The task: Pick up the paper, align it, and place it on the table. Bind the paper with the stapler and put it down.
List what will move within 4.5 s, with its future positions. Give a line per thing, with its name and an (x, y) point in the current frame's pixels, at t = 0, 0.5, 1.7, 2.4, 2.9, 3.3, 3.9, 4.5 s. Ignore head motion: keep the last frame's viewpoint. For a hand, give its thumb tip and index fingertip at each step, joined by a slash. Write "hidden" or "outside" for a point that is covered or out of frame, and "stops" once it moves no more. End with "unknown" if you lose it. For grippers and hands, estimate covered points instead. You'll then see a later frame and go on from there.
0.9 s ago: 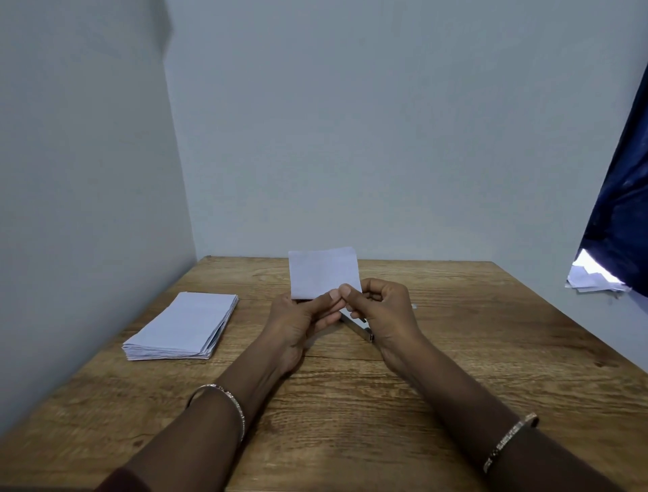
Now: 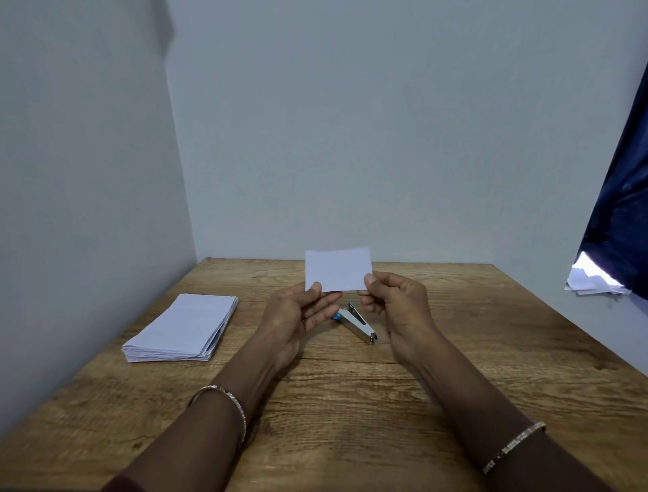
folded white paper: (338, 270) (348, 270) (321, 269) (323, 268) (325, 274) (321, 270) (321, 274) (323, 275)
blue-tipped metal stapler: (355, 323) (355, 323) (346, 313) stops
left hand: (321, 292)/(325, 291) (330, 287)/(337, 287) (318, 290)/(313, 278) (320, 286)/(315, 276) (325, 291)/(320, 282) (319, 288)/(316, 280) stops
right hand: (363, 278)/(363, 280) (353, 286)/(353, 290) (343, 317)/(347, 307) (338, 304)/(331, 297) (340, 307)/(334, 302) (338, 307)/(329, 302) (341, 302)/(331, 298) (341, 304)/(334, 300)

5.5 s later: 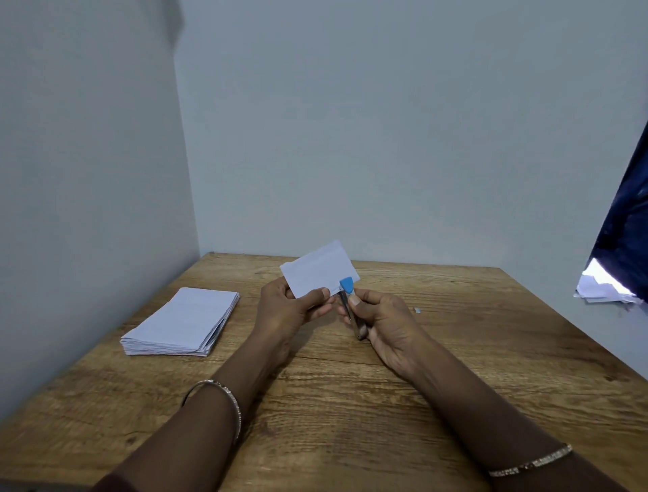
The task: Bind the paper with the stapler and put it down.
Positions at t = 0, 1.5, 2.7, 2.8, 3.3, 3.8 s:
folded white paper: (320, 272) (316, 271) (339, 311) (337, 314) (340, 306) (325, 300)
blue-tipped metal stapler: (352, 308) (362, 311) (373, 340) (373, 340) (373, 340) hidden
left hand: (327, 292)/(319, 282) (316, 282)/(310, 274) (340, 293)/(335, 291) (343, 290)/(337, 294) (333, 281)/(340, 280) (282, 277)/(289, 274)
right hand: (348, 301)/(338, 297) (357, 312)/(366, 296) (356, 286)/(345, 280) (354, 288)/(342, 282) (354, 289)/(350, 272) (330, 306)/(326, 300)

